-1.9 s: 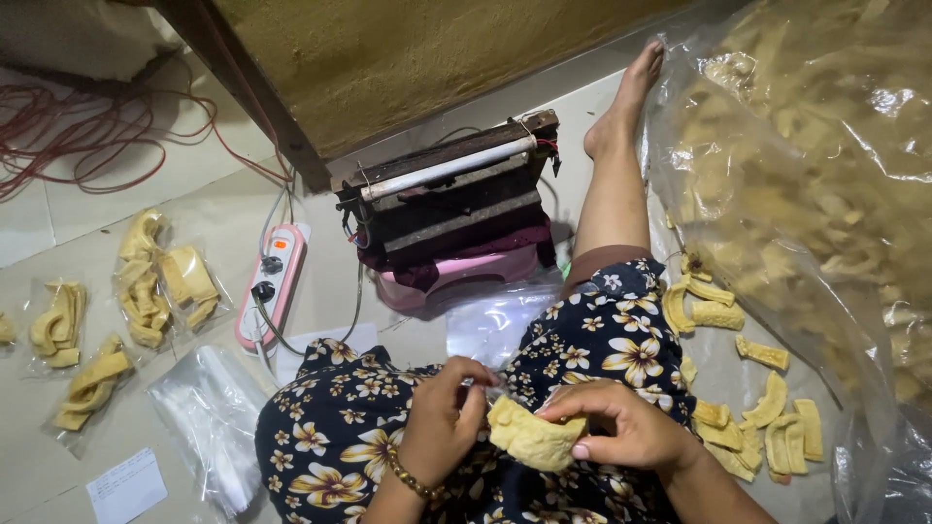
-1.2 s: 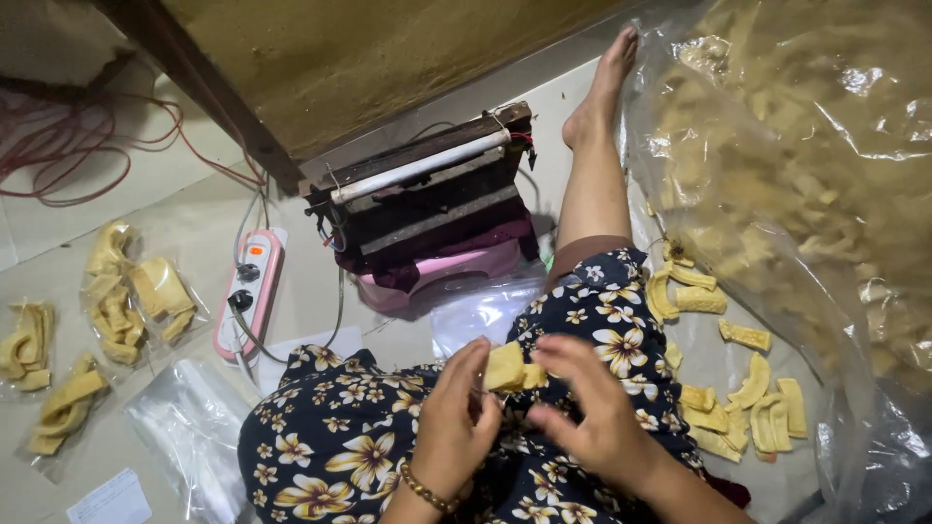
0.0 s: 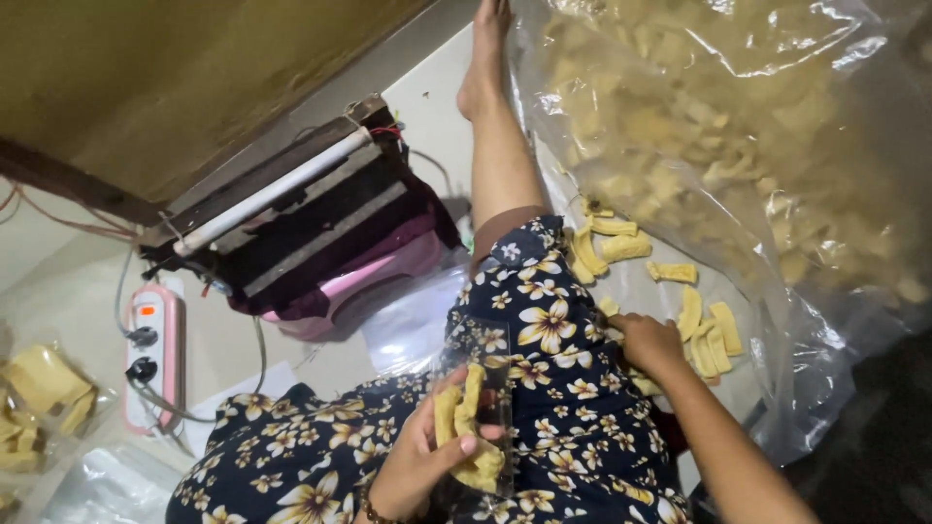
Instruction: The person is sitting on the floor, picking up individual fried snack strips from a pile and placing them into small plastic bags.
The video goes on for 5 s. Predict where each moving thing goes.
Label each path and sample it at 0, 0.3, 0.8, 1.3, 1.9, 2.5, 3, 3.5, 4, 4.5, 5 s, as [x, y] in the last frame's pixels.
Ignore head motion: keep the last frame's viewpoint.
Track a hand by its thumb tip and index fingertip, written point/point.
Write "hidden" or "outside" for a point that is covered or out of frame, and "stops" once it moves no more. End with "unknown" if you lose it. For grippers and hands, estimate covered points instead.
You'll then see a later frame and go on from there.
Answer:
small clear plastic snack bag: [472, 425] [470, 398] [513, 433] [511, 439] [509, 394] [502, 403] [492, 433] [478, 417] [469, 377] [442, 355] [401, 277]
handful of yellow fried snack strips: [466, 432] [452, 407] [487, 453] [476, 464] [467, 425] [465, 435] [467, 488] [452, 471] [415, 394] [387, 337] [365, 292]
curved yellow fried snack strip: [635, 358] [629, 344] [532, 350] [548, 429] [526, 401] [511, 402] [488, 428] [447, 423] [428, 381] [392, 351] [346, 244]
left hand: [476, 439]/[465, 368] [479, 446]/[448, 358] [497, 499]/[504, 401] [492, 491]/[506, 408] [479, 444]/[458, 376] [498, 455]/[466, 382] [487, 422]/[493, 397] [436, 446]/[422, 354] [390, 424]/[389, 427] [364, 398]/[364, 388] [276, 238]/[283, 239]
right hand: [628, 343]/[610, 325] [650, 349]/[638, 341] [564, 352]/[520, 348] [573, 409]/[571, 414] [537, 384]/[523, 350] [530, 378]/[510, 371] [487, 387]/[480, 389] [499, 373]/[484, 381] [487, 378]/[489, 385] [450, 366]/[432, 359] [360, 191]/[362, 194]

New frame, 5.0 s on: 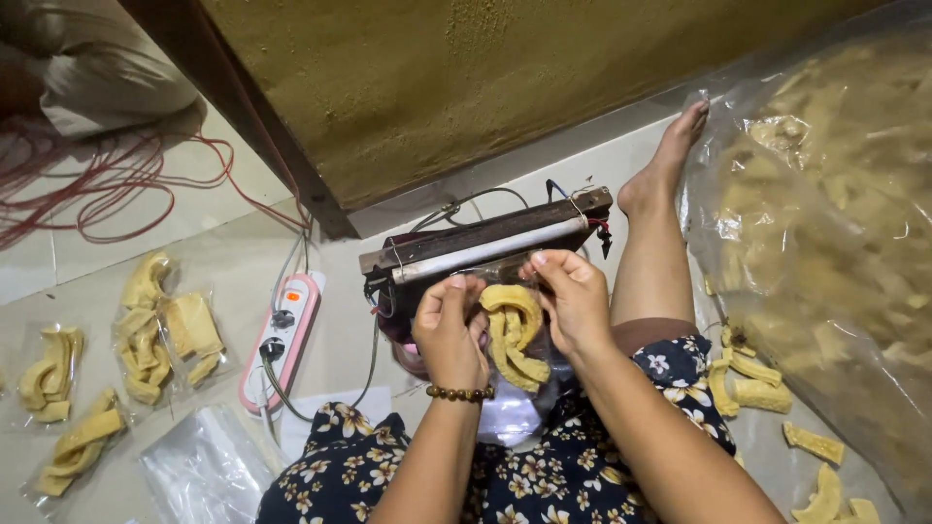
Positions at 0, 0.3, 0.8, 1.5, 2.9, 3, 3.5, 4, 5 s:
small clear plastic snack bag: [513, 332] [511, 332] [513, 360] [502, 469] [218, 299] stops
small clear plastic snack bag: hidden hidden hidden hidden hidden [486, 380] [480, 427] [568, 514] outside
handful of yellow fried snack strips: [517, 357] [515, 355] [512, 393] hidden hidden hidden hidden hidden hidden
curved yellow fried snack strip: [514, 306] [510, 303] [513, 348] [489, 493] hidden hidden hidden hidden hidden
handful of yellow fried snack strips: hidden hidden hidden hidden [725, 416] [725, 416] [758, 431] [770, 519] outside
left hand: [458, 282]/[462, 283] [455, 277]/[458, 277] [470, 336]/[473, 328] outside/[452, 430] [482, 411]/[460, 369] [475, 403]/[457, 367] [463, 428]/[448, 395] outside outside/[593, 504]
right hand: [539, 257]/[537, 260] [535, 255]/[534, 255] [552, 310]/[549, 282] outside/[508, 491] [691, 426]/[716, 378] [693, 433]/[713, 386] [764, 425]/[770, 397] [807, 519]/[802, 466] outside/[654, 483]

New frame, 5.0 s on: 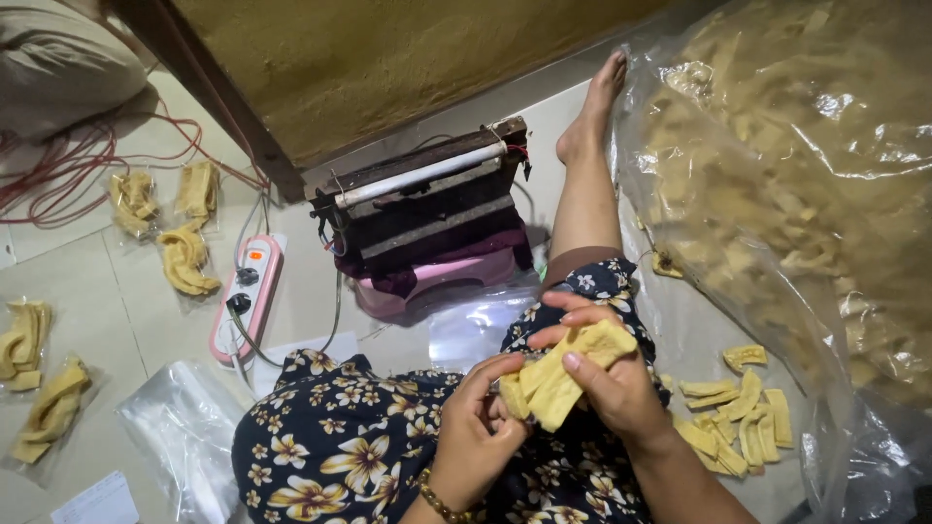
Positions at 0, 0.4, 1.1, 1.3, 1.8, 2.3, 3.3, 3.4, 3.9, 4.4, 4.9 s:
small clear plastic snack bag: [507, 400] [517, 404] [509, 377] [505, 374] [496, 386] [522, 398] [539, 466] [547, 471] [527, 415] [524, 404] [532, 420]
handful of yellow fried snack strips: [565, 371] [549, 397] [543, 392] [565, 390] [513, 389] [524, 391] [536, 475] [547, 479] [523, 415] [516, 409] [533, 421]
left hand: [517, 425]/[524, 364] [522, 419]/[529, 359] [498, 405]/[505, 348] [503, 407]/[517, 362] [496, 402]/[496, 337] [513, 438]/[516, 385] [541, 466]/[544, 421] [547, 477]/[556, 431] [539, 430]/[524, 352] [535, 434]/[518, 364] [520, 423]/[519, 391]
right hand: [567, 365]/[563, 326] [551, 392]/[528, 371] [527, 405]/[523, 389] [583, 424]/[582, 391] [521, 432]/[500, 387] [567, 390]/[554, 374] [551, 428]/[548, 431] [566, 431]/[553, 438] [682, 358]/[677, 347] [598, 377]/[576, 354] [570, 412]/[583, 404]

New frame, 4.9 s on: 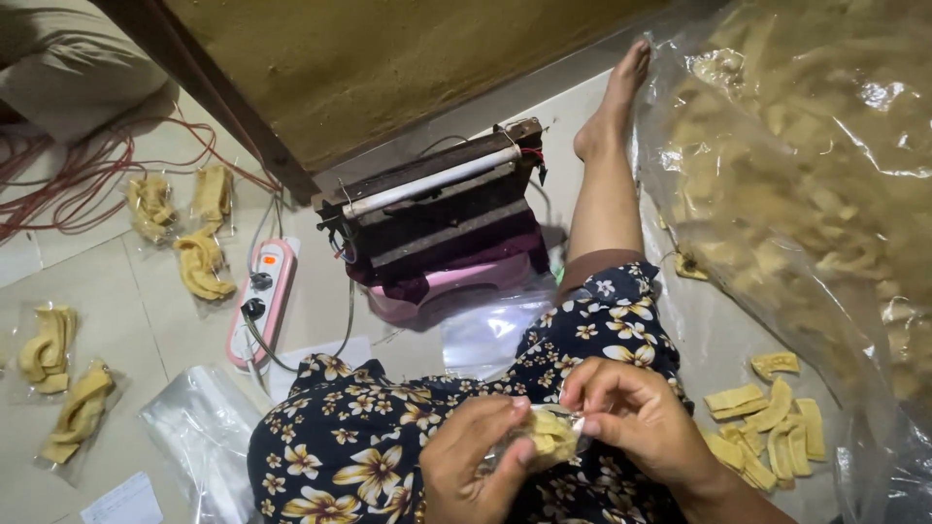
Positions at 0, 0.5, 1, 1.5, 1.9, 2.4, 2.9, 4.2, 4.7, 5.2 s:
small clear plastic snack bag: [545, 437] [547, 441] [524, 427] [507, 393] [494, 281] [469, 256] [468, 258] hidden hidden hidden
handful of yellow fried snack strips: [546, 438] [547, 442] [524, 426] [507, 393] [494, 282] [469, 259] [469, 262] hidden hidden hidden
left hand: [532, 443]/[531, 408] [520, 445]/[518, 430] [491, 458]/[496, 459] [472, 424]/[474, 396] [452, 278]/[455, 274] [408, 209]/[410, 212] [406, 212]/[410, 214] unknown
right hand: [584, 428]/[598, 420] [590, 437]/[606, 427] [582, 443]/[582, 449] [557, 415]/[567, 410] [529, 248]/[519, 245] [484, 190]/[483, 190] [484, 192]/[484, 191] [511, 469]/[493, 454] [610, 68]/[621, 76] [686, 428]/[685, 393]

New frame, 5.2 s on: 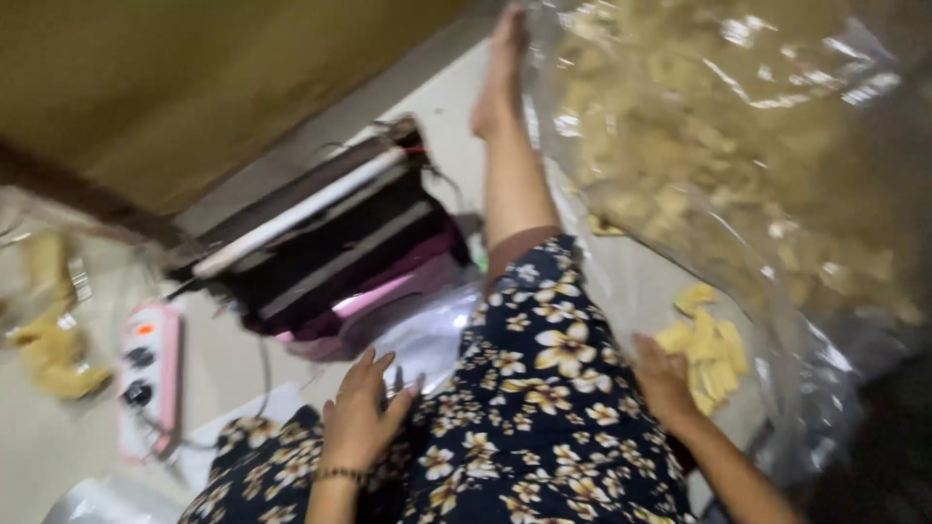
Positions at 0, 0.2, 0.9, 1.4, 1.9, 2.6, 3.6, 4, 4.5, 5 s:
small clear plastic snack bag: hidden [413, 336] [409, 362] [407, 456] [498, 448] [453, 437] [446, 430] [441, 453] [443, 457] [475, 441]
handful of yellow fried snack strips: [709, 346] [709, 346] [692, 324] [704, 293] [590, 336] [479, 446] [444, 427] [450, 439] [456, 455] [463, 470]
long yellow fried snack strip: hidden hidden hidden hidden hidden [651, 339] [624, 321] [450, 481] [441, 469] [487, 406]
left hand: [411, 385]/[385, 355] [411, 374]/[389, 336] [376, 376]/[354, 355] [392, 451]/[393, 425] [466, 445]/[484, 423] [452, 458]/[450, 405] [439, 456]/[442, 404] [433, 477]/[427, 410] [447, 476]/[435, 394] [462, 484]/[461, 453]
right hand: [627, 386]/[620, 352] [646, 364]/[648, 334] [677, 345]/[712, 305] [685, 293]/[680, 286] [581, 364]/[551, 336] [491, 438]/[467, 423] [623, 341]/[636, 298] [492, 484]/[455, 445] [476, 480]/[442, 441] [521, 397]/[508, 376]

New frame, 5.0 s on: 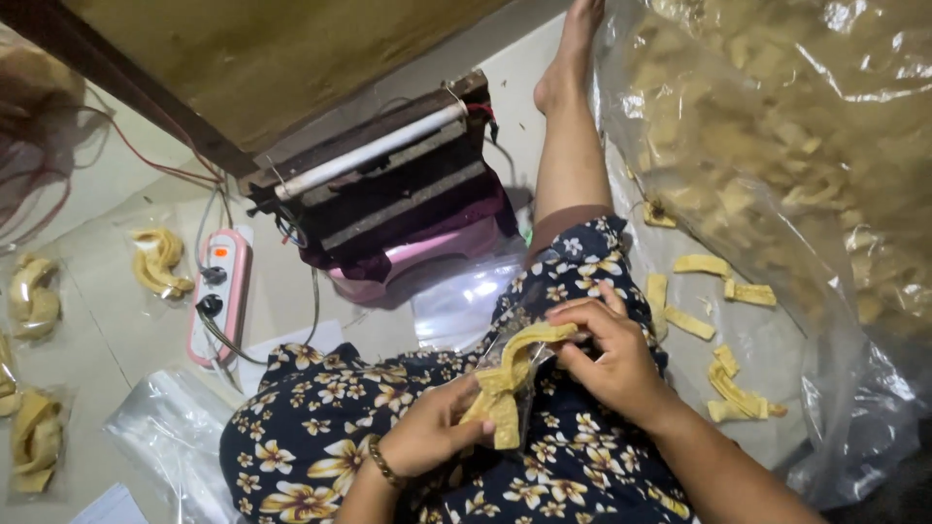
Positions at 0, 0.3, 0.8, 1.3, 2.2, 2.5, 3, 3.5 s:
small clear plastic snack bag: [510, 386] [524, 435] [552, 432] [556, 385] [528, 401] [496, 393] [458, 312] [426, 231]
handful of yellow fried snack strips: [495, 408] [512, 457] [540, 465] [521, 399] hidden hidden hidden [435, 257]
long yellow fried snack strip: [530, 346] [534, 418] [572, 420] [574, 377] hidden hidden hidden hidden
short yellow fried snack strip: [725, 360] [725, 360] [716, 327] [708, 297] [532, 401] [501, 387] [461, 305] hidden
left hand: [491, 423]/[493, 397] [515, 488]/[530, 437] [539, 448]/[551, 419] [546, 421]/[530, 353] [505, 428]/[502, 415] [450, 407]/[448, 405] [422, 346]/[424, 340] [360, 187]/[365, 189]
right hand: [562, 350]/[552, 328] [560, 403]/[549, 400] [687, 339]/[676, 329] [711, 324]/[733, 286] [578, 409]/[576, 403] [552, 377]/[553, 380] [504, 326]/[494, 322] [441, 156]/[441, 158]

